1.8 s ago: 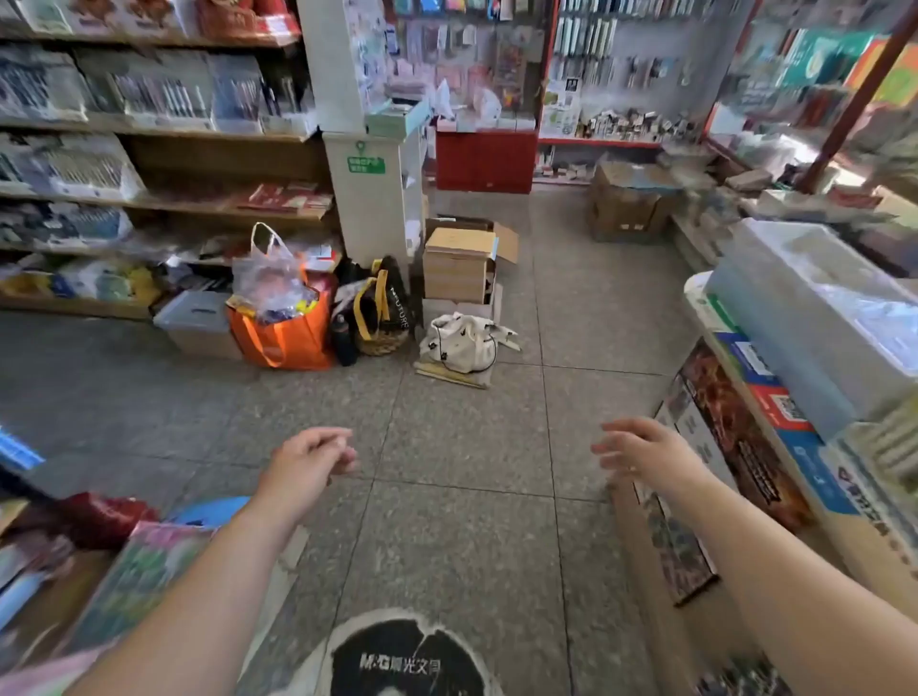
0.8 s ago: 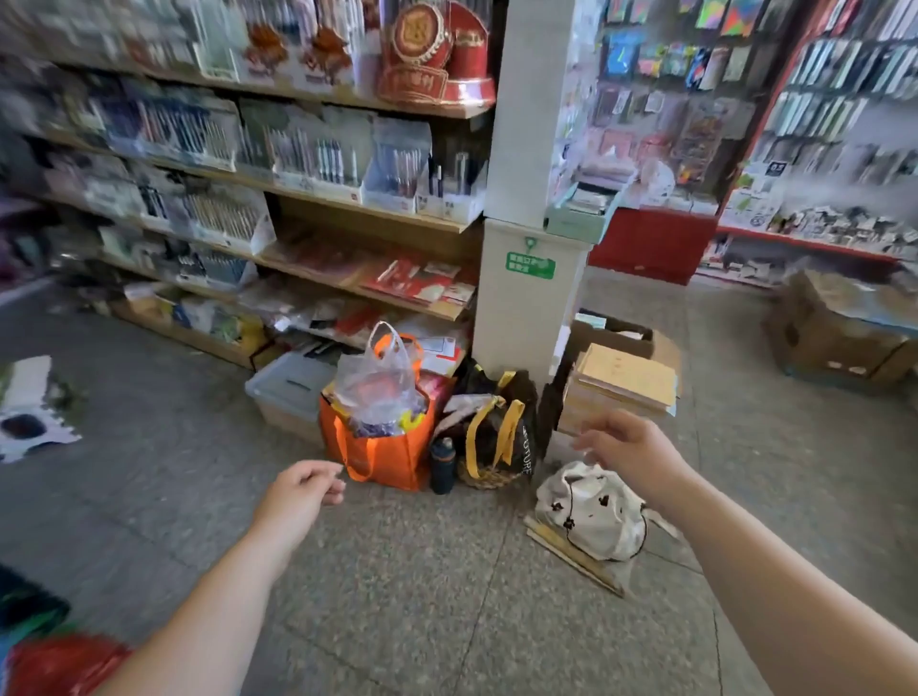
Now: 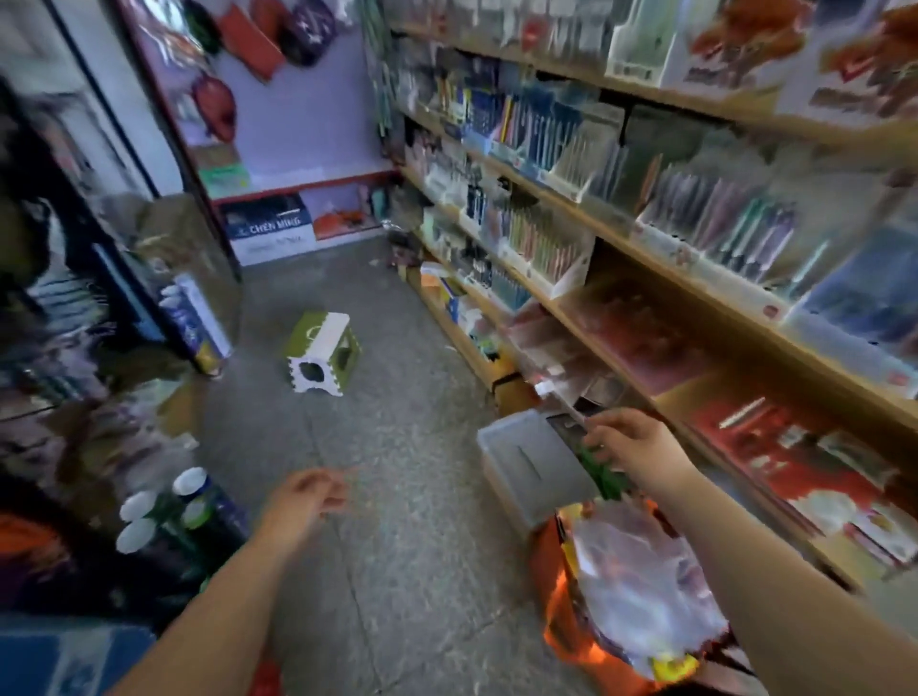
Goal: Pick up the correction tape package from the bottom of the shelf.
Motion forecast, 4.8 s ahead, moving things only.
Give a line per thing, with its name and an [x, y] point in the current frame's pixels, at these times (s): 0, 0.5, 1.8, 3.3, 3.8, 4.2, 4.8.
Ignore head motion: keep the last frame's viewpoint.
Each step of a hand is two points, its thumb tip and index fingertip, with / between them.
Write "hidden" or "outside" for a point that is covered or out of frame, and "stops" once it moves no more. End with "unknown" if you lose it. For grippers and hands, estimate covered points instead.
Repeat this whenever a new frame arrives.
left hand: [330, 472]/[346, 483] [273, 331]/[286, 330] [63, 296]/[71, 279] [218, 406]/[215, 396] [214, 425]/[213, 415] [201, 395]/[201, 386] [166, 364]/[172, 356]
right hand: [596, 429]/[583, 421] [434, 261]/[427, 254] [92, 224]/[93, 221] [155, 406]/[158, 409] [149, 414]/[151, 421] [134, 373]/[134, 380] [154, 359]/[150, 367]

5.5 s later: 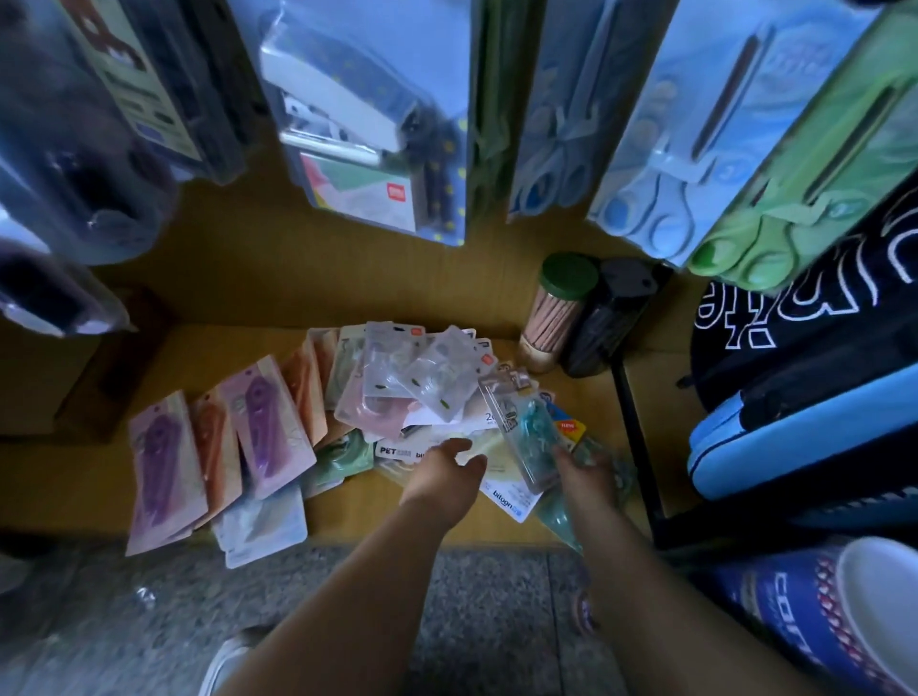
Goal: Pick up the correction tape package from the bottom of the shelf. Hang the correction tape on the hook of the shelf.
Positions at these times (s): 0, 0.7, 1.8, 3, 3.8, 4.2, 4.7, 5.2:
teal correction tape pack: [526, 429] [507, 420] [445, 372] [422, 376] [524, 405] hidden hidden hidden
white correction tape pack: [445, 373] [445, 373] [397, 364] [392, 332] [421, 380] [528, 480] hidden hidden
white correction tape pack: [393, 360] [386, 352] [375, 382] [360, 360] [363, 424] hidden hidden hidden
pink Moon correction tape pack: [374, 402] [374, 402] [391, 417] [371, 419] [378, 558] hidden hidden hidden
left hand: [477, 448]/[466, 437] [393, 372]/[369, 356] [381, 412]/[383, 371] [401, 372]/[402, 357] [419, 460]/[403, 409] unknown
right hand: [551, 446]/[568, 459] [483, 427]/[517, 424] [431, 365]/[462, 358] [423, 370]/[428, 355] [518, 370]/[522, 366] unknown

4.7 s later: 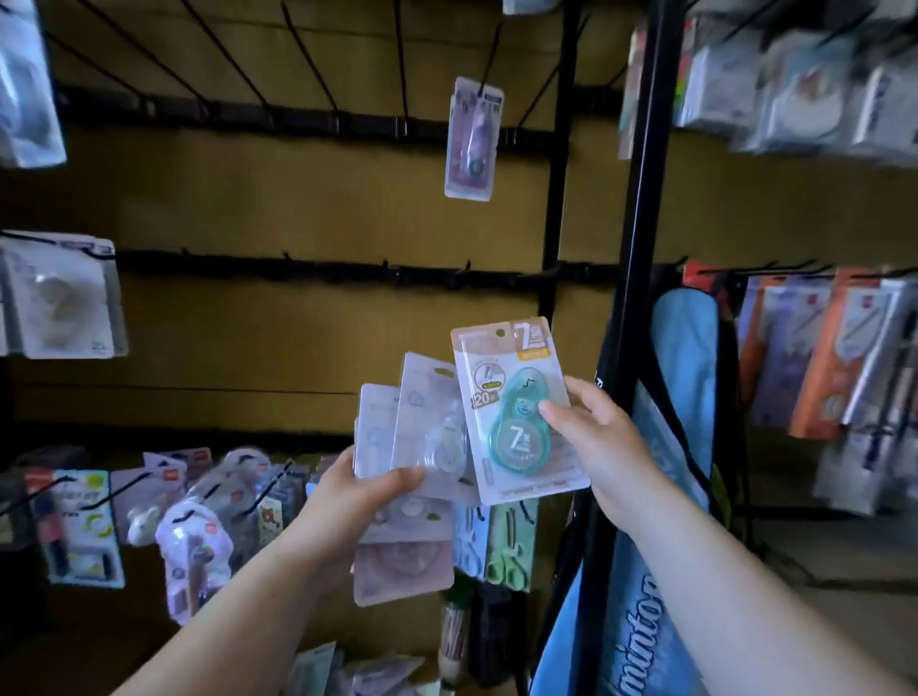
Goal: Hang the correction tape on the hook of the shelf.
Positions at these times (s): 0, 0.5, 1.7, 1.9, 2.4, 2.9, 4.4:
teal correction tape pack: [518, 410] [572, 155] [560, 127] [554, 135] [544, 138] stops
white correction tape pack: [436, 431] [446, 284] [433, 243] [422, 235] [422, 247] [444, 270] [530, 315]
white correction tape pack: [384, 466] [391, 313] [386, 280] [374, 273] [377, 285] [395, 307] [439, 340]
pink Moon correction tape pack: [403, 560] [397, 385] [400, 346] [392, 339] [395, 348] [419, 372] [436, 404]
left hand: [435, 477]/[417, 449] [434, 327]/[424, 301] [426, 280]/[418, 268] [423, 273]/[412, 260] [409, 284]/[410, 270] [429, 304]/[434, 290] [454, 340]/[451, 329]
right hand: [532, 400]/[533, 375] [591, 135]/[599, 111] [579, 109]/[588, 106] [571, 125]/[585, 121] [554, 168]/[587, 150] [467, 267]/[459, 279] [546, 329]/[550, 331]

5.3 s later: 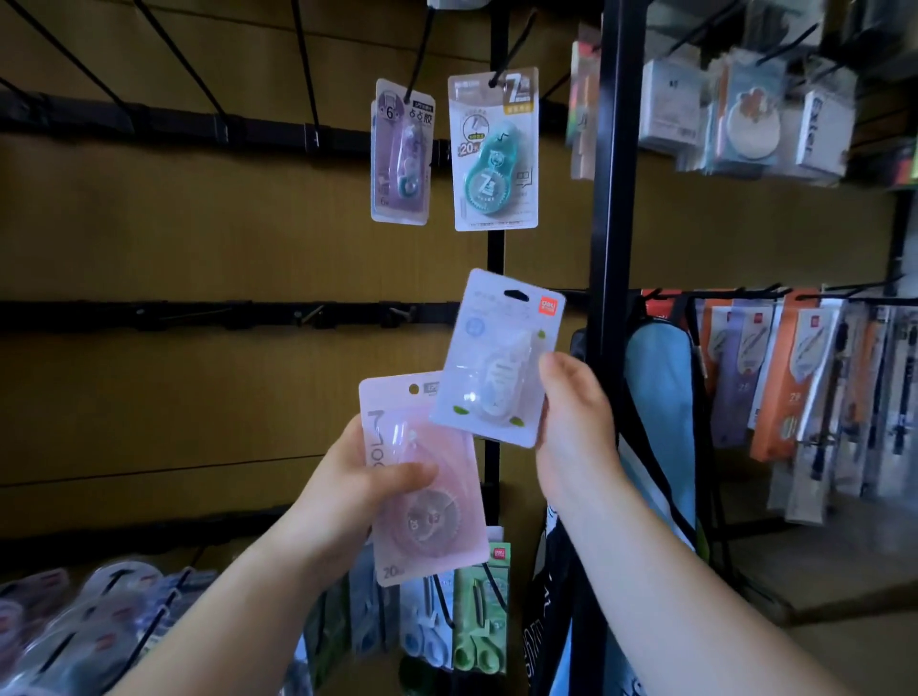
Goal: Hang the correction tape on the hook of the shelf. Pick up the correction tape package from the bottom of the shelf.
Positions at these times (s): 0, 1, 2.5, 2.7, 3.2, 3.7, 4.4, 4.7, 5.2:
white correction tape pack: [499, 359] [500, 367] hidden hidden [510, 342] [510, 342] [510, 342] hidden hidden
pink Moon correction tape pack: [423, 481] [401, 457] [417, 383] [416, 389] [404, 368] [398, 363] [372, 436] hidden hidden
left hand: [433, 473]/[433, 423] [412, 455]/[409, 411] [412, 435]/[367, 348] [408, 437]/[366, 362] [393, 403]/[370, 354] [380, 434]/[333, 400] outside outside outside
right hand: [538, 353]/[534, 359] [534, 356]/[530, 352] [440, 304]/[434, 303] [443, 311]/[433, 311] [430, 330]/[415, 317] [431, 387]/[414, 380] outside outside outside

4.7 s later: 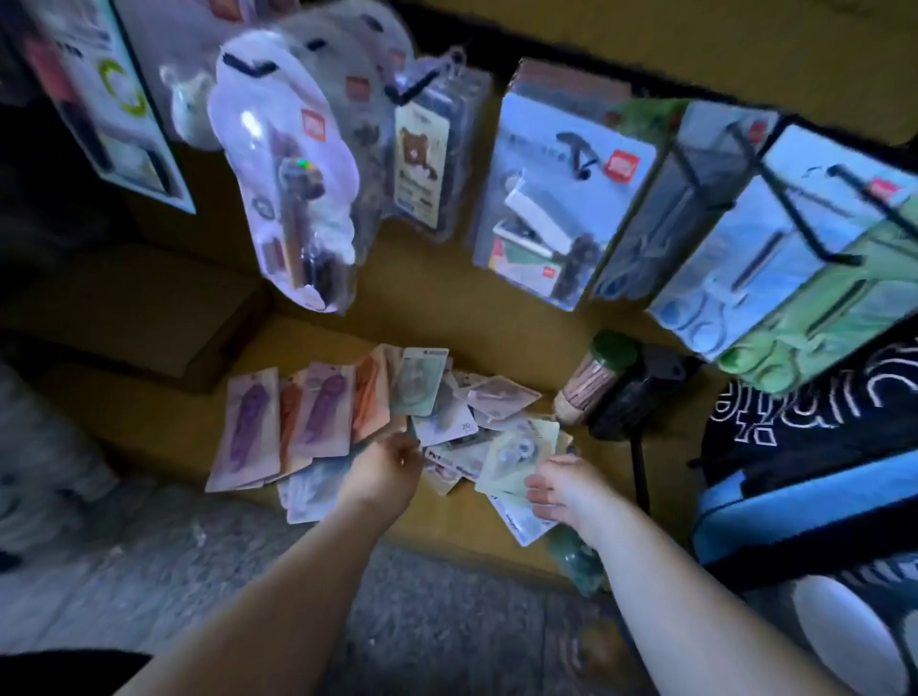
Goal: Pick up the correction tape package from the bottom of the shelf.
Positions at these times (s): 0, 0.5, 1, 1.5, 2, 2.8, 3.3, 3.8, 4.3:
pink correction tape on white card: [501, 397] [491, 395] [485, 391] [413, 373] [406, 377] [388, 357] [356, 387] [401, 388] [420, 517]
green Moon correction tape pack: [419, 380] [419, 380] [419, 380] hidden hidden [431, 362] [391, 367] [435, 367] [460, 431]
purple correction tape pack: [324, 409] [324, 409] [330, 397] [331, 402] [337, 397] [333, 391] [323, 365] [365, 359] [341, 459]
orange correction tape pack: [369, 392] [369, 392] [369, 392] [369, 392] [369, 392] [360, 381] [365, 419] [374, 480] [392, 596]
left hand: [410, 447]/[418, 437] [356, 431]/[343, 406] [341, 431]/[337, 405] [316, 418]/[307, 406] [325, 415]/[322, 413] [311, 415]/[313, 406] [345, 387]/[337, 388] [389, 392]/[384, 384] [403, 561]/[414, 491]
right hand: [535, 466]/[524, 467] [490, 397]/[505, 402] [495, 414]/[490, 411] [432, 388]/[426, 391] [410, 396]/[418, 391] [398, 380]/[394, 375] [368, 403]/[381, 389] [415, 413]/[414, 391] [463, 531]/[443, 489]

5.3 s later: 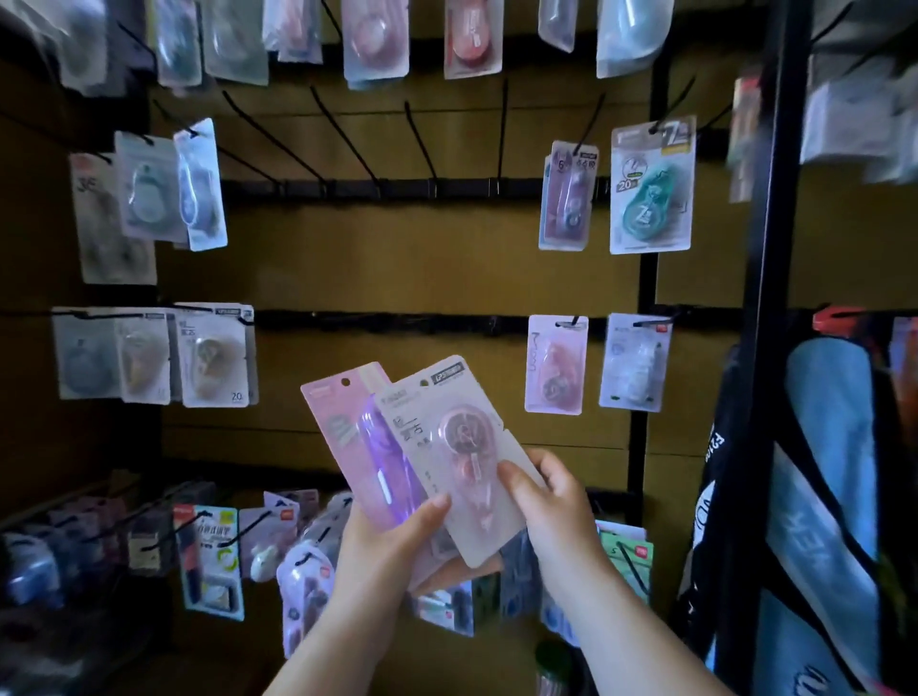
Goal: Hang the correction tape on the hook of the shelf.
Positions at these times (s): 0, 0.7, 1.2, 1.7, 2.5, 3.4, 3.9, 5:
pink correction tape on white card: [462, 459] [507, 401] [511, 375] [520, 374] [519, 375] [510, 388] [499, 373] [464, 348]
green Moon correction tape pack: hidden [457, 446] [419, 434] [409, 433] [411, 429] [410, 426] [397, 424] [431, 438]
purple correction tape pack: [373, 459] [394, 423] [346, 416] [333, 412] [332, 405] [330, 404] [317, 402] [348, 412]
orange correction tape pack: [452, 571] [446, 453] [402, 441] [390, 439] [391, 437] [390, 433] [377, 431] [398, 440]
left hand: [469, 497]/[428, 459] [450, 463]/[433, 427] [398, 459]/[390, 421] [387, 459]/[377, 419] [387, 458]/[376, 423] [381, 455]/[369, 423] [373, 448]/[362, 419] [410, 464]/[388, 433]
right hand: [495, 456]/[496, 462] [532, 413]/[528, 417] [534, 388]/[532, 393] [530, 393]/[522, 395] [534, 393]/[525, 411] [532, 395]/[522, 395] [520, 383]/[513, 380] [429, 436]/[435, 420]

